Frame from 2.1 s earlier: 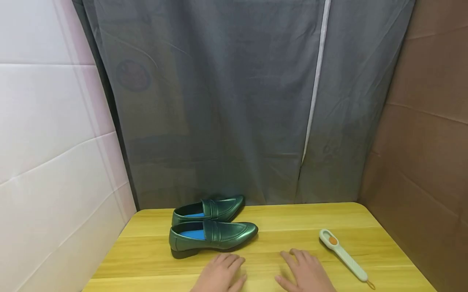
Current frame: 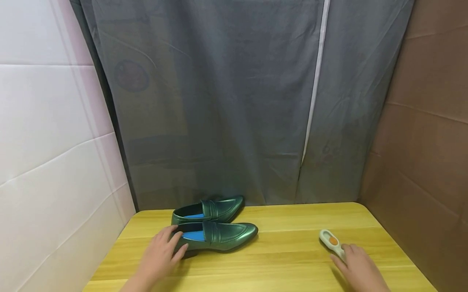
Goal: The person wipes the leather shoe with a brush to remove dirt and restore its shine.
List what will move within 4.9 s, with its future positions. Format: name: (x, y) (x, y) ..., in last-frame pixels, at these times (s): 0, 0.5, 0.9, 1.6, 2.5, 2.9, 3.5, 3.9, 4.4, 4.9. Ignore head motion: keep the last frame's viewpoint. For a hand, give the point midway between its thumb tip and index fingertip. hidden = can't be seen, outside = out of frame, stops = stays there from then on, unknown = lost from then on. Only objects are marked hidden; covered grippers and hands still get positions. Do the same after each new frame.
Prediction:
green leather loafer: (213, 238) (213, 238) (212, 239) (213, 239) (227, 246) (239, 249) (252, 249) (256, 248) (263, 248) (267, 247)
pale green shoe brush with orange button: (339, 251) (341, 253) (341, 253) (341, 253) (333, 249) (324, 245) (313, 241) (308, 240) (303, 242) (298, 242)
left hand: (176, 238) (173, 235) (171, 237) (171, 236) (183, 241) (193, 244) (210, 242) (215, 240) (221, 239) (225, 236)
right hand: (324, 252) (330, 254) (329, 256) (329, 257) (319, 252) (308, 246) (298, 242) (293, 242) (287, 242) (282, 241)

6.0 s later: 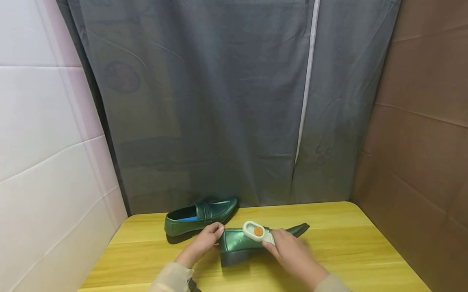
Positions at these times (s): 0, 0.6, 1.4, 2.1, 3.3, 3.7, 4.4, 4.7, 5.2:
green leather loafer: (260, 245) (253, 233) (254, 229) (257, 243) (260, 239) stops
pale green shoe brush with orange button: (268, 238) (249, 234) (246, 233) (264, 232) (299, 229) (311, 228) (317, 226) (316, 227) (309, 232)
right hand: (256, 240) (239, 238) (237, 236) (254, 237) (288, 234) (298, 232) (304, 229) (303, 231) (296, 234)

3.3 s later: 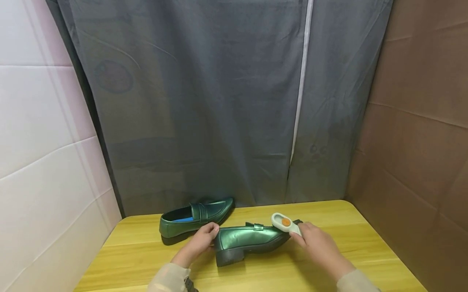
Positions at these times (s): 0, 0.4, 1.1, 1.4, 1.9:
pale green shoe brush with orange button: (295, 229) (307, 227) (312, 225) (311, 226) (304, 231)
right hand: (284, 233) (293, 231) (299, 229) (299, 230) (292, 234)

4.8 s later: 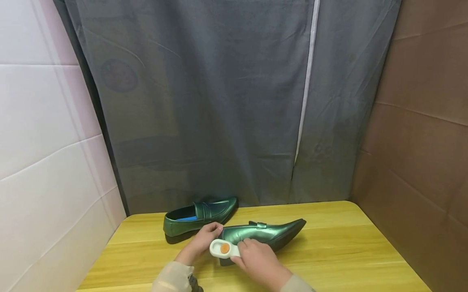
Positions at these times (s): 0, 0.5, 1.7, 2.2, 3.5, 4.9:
green leather loafer: (260, 234) (261, 233) (257, 245) (260, 238) stops
pale green shoe brush with orange button: (235, 251) (237, 248) (271, 238) (286, 232) (317, 219) (289, 226)
right hand: (226, 252) (229, 250) (261, 241) (276, 235) (306, 226) (278, 231)

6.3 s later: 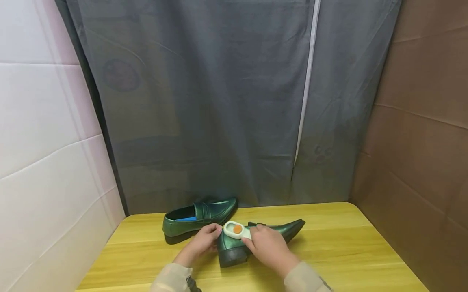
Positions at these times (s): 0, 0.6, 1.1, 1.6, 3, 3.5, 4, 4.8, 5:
green leather loafer: (256, 230) (263, 229) (262, 230) (261, 231) (256, 241) (260, 239) stops
pale green shoe brush with orange button: (246, 234) (237, 236) (238, 239) (242, 244) (282, 239) (295, 232) (310, 228) (318, 224) (315, 225)
right hand: (238, 237) (229, 239) (230, 242) (233, 247) (271, 242) (285, 237) (297, 234) (305, 230) (303, 231)

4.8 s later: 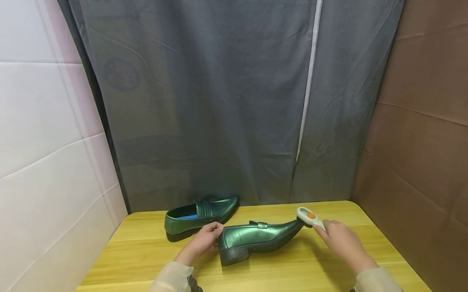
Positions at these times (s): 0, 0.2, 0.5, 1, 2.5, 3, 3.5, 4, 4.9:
pale green shoe brush with orange button: (319, 223) (317, 224) (314, 224) (302, 227) (258, 239) (250, 239) (245, 237) (244, 236) (265, 235)
right hand: (306, 229) (305, 230) (302, 230) (292, 233) (249, 243) (241, 241) (235, 241) (235, 240) (255, 237)

